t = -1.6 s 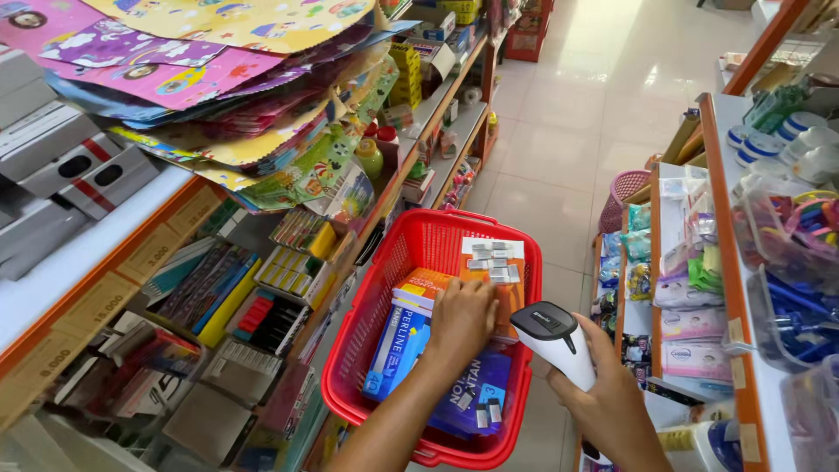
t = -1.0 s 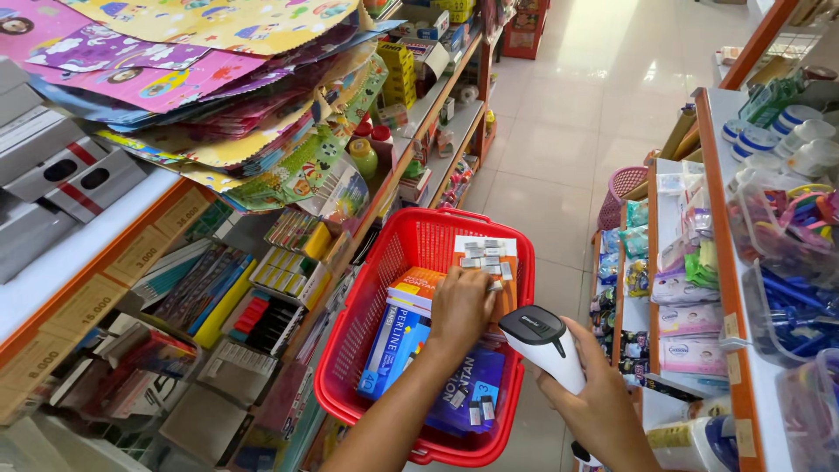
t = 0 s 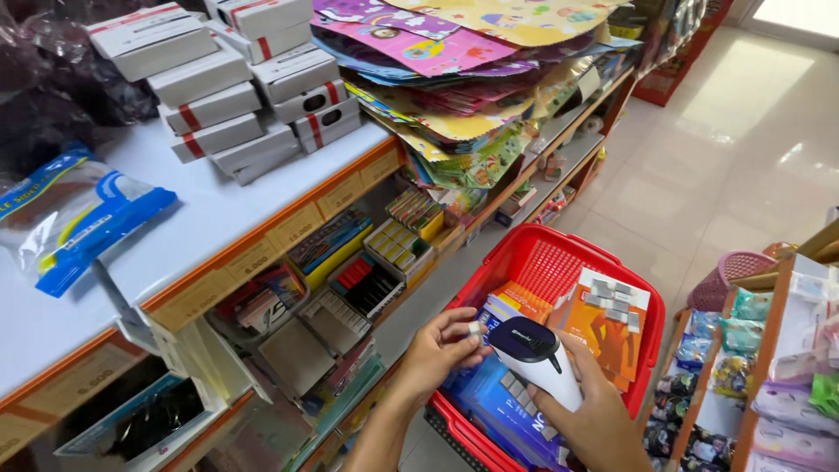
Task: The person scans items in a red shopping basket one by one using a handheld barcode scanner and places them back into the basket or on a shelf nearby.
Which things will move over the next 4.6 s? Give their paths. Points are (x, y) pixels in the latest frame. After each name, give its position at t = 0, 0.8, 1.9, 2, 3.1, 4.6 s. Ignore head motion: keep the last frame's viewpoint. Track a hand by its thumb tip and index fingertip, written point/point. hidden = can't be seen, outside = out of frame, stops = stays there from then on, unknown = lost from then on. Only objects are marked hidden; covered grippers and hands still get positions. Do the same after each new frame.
white and black barcode scanner: (541, 363) (510, 349) (487, 349) stops
small white eraser in grey sleeve: (475, 330) (448, 321) (418, 323) stops
left hand: (477, 339)/(477, 313) (449, 321)/(444, 318) (418, 328)/(421, 298) stops
right hand: (530, 385)/(549, 336) (498, 372)/(524, 321) (477, 378)/(491, 319) stops

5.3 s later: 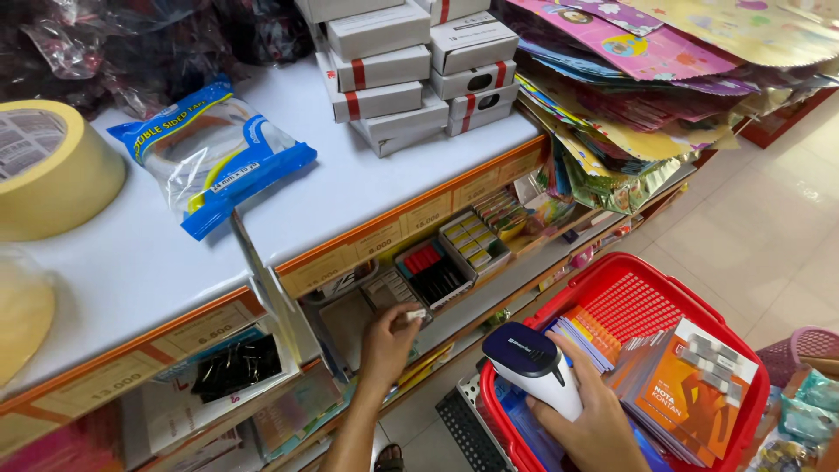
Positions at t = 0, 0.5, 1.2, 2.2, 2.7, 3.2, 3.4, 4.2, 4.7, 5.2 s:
white and black barcode scanner: (539, 371) (461, 323) (423, 292) (446, 298) (543, 332) (758, 465) outside (751, 464) (752, 467) (744, 455)
small white eraser in grey sleeve: hidden hidden hidden hidden hidden (690, 356) (690, 356) (690, 356) (690, 356) (661, 349)
left hand: (417, 321)/(418, 309) (387, 303)/(379, 296) (378, 299)/(372, 302) (391, 309)/(389, 305) (479, 307)/(483, 299) (674, 366)/(670, 348) (690, 370)/(691, 342) (676, 361)/(672, 330) (691, 369)/(684, 338) (661, 354)/(652, 344)
right hand: (532, 403)/(545, 336) (464, 354)/(459, 290) (420, 312)/(432, 262) (443, 327)/(453, 276) (532, 355)/(547, 301) outside/(777, 440) outside/(801, 462) outside/(775, 441) outside/(775, 445) (732, 468)/(766, 433)

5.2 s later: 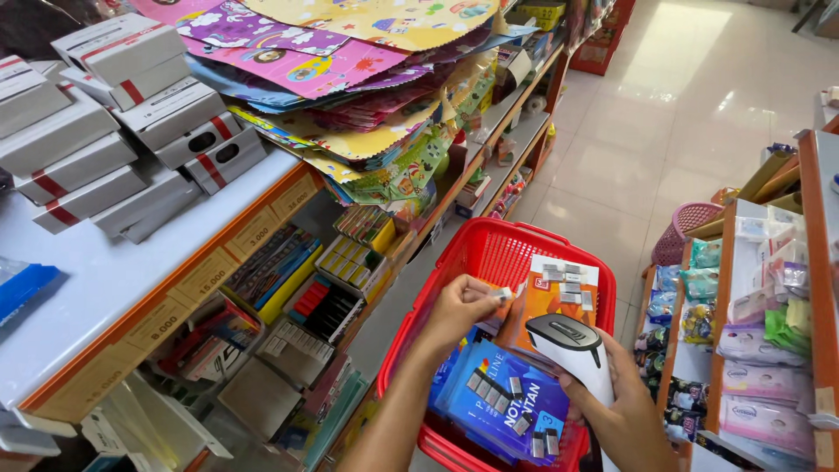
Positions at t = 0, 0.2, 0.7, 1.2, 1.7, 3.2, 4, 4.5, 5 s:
white and black barcode scanner: (577, 355) (557, 349) (522, 354) (514, 355) (525, 347) (528, 360) (532, 367) (486, 363) (487, 370)
small white eraser in grey sleeve: (502, 295) (481, 299) (465, 309) (456, 311) (454, 313) (464, 322) (458, 317) (440, 311) (447, 318)
left hand: (499, 300)/(494, 294) (479, 300)/(483, 281) (452, 302)/(467, 302) (450, 315)/(451, 282) (449, 322)/(455, 290) (459, 329)/(458, 307) (452, 322)/(452, 300) (437, 314)/(437, 300) (441, 323)/(442, 306)
right hand: (565, 372)/(591, 328) (549, 368)/(570, 323) (509, 376)/(537, 324) (503, 377)/(528, 326) (513, 368)/(540, 322) (512, 385)/(540, 330) (518, 392)/(546, 338) (473, 396)/(495, 331) (478, 411)/(495, 335)

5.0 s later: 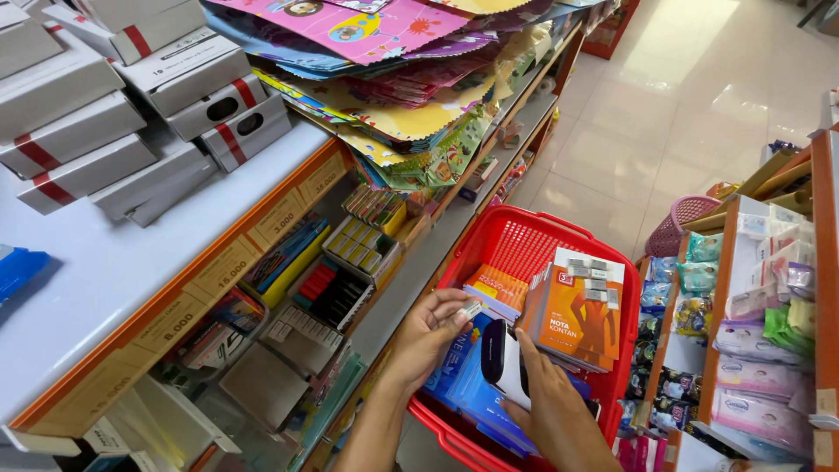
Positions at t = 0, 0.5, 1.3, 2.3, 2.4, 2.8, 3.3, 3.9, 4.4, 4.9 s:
small white eraser in grey sleeve: (472, 311) (474, 324) (316, 395) hidden hidden hidden hidden hidden hidden hidden
small white eraser in grey sleeve: (612, 299) (612, 299) (612, 299) (612, 299) (612, 299) (612, 299) (612, 299) (612, 299) (612, 299) (579, 353)
left hand: (467, 317)/(467, 298) (465, 327)/(466, 307) (321, 399)/(327, 376) (296, 452)/(289, 415) (290, 454)/(278, 426) (295, 426)/(294, 409) (298, 420)/(296, 394) (449, 412)/(460, 399) (504, 430)/(517, 415) (531, 415)/(537, 396)
right hand: (498, 407)/(518, 330) (477, 367)/(494, 316) (317, 419)/(311, 393) (305, 341)/(299, 345) (300, 343)/(294, 344) (274, 344)/(268, 337) (266, 382)/(268, 371) (565, 365)/(574, 340) (606, 311)/(622, 279) (574, 376)/(587, 339)

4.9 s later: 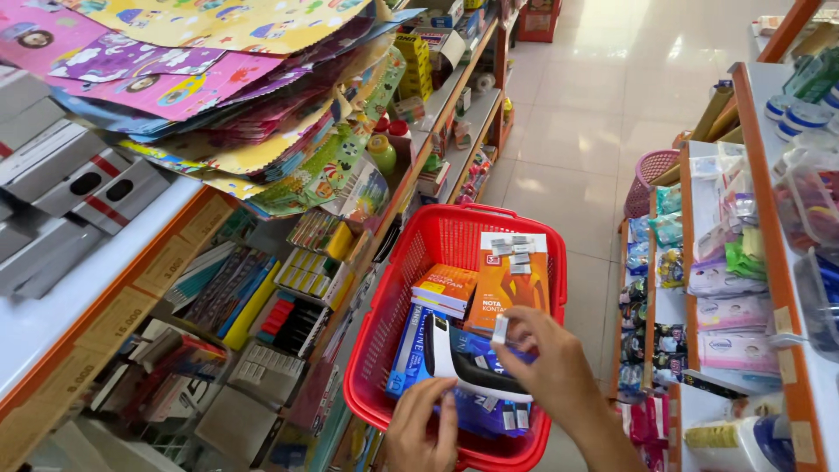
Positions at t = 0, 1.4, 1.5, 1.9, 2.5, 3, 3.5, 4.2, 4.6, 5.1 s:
white and black barcode scanner: (459, 371) (459, 371) (457, 365) (458, 358) (458, 358) (463, 356) (467, 346) (456, 353) (455, 359) (469, 369)
small white eraser in grey sleeve: (499, 329) (407, 351) (406, 348) (401, 343) (399, 324) (396, 324) (390, 324) (389, 333) (396, 340) (388, 373)
left hand: (451, 396)/(455, 378) (401, 361)/(401, 347) (399, 359)/(399, 346) (390, 353)/(393, 345) (389, 331)/(390, 324) (385, 330)/(387, 322) (381, 333)/(381, 324) (381, 343)/(381, 333) (387, 349)/(388, 340) (377, 380)/(386, 374)
right hand: (498, 351)/(504, 315) (455, 408)/(476, 335) (462, 408)/(476, 343) (466, 394)/(472, 341) (450, 403)/(458, 363) (454, 396)/(464, 368) (455, 385)/(469, 346) (453, 388)/(467, 346) (449, 395)/(466, 333) (385, 401)/(389, 363)

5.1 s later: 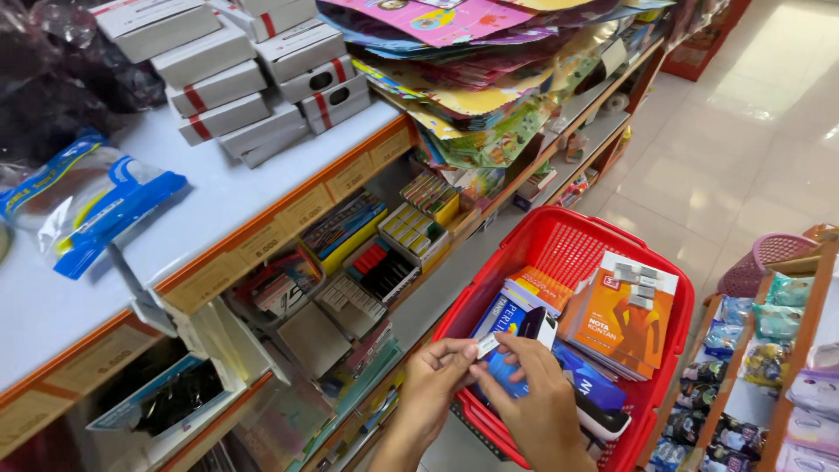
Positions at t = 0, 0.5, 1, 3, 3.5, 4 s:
small white eraser in grey sleeve: (486, 346) (400, 348) hidden hidden hidden hidden
left hand: (474, 348)/(480, 346) (382, 353)/(395, 347) (347, 353)/(341, 327) unknown
right hand: (479, 370)/(495, 337) (394, 364)/(400, 336) (341, 317)/(338, 315) (619, 406)/(622, 386) (632, 324)/(665, 323) (624, 305)/(658, 310)

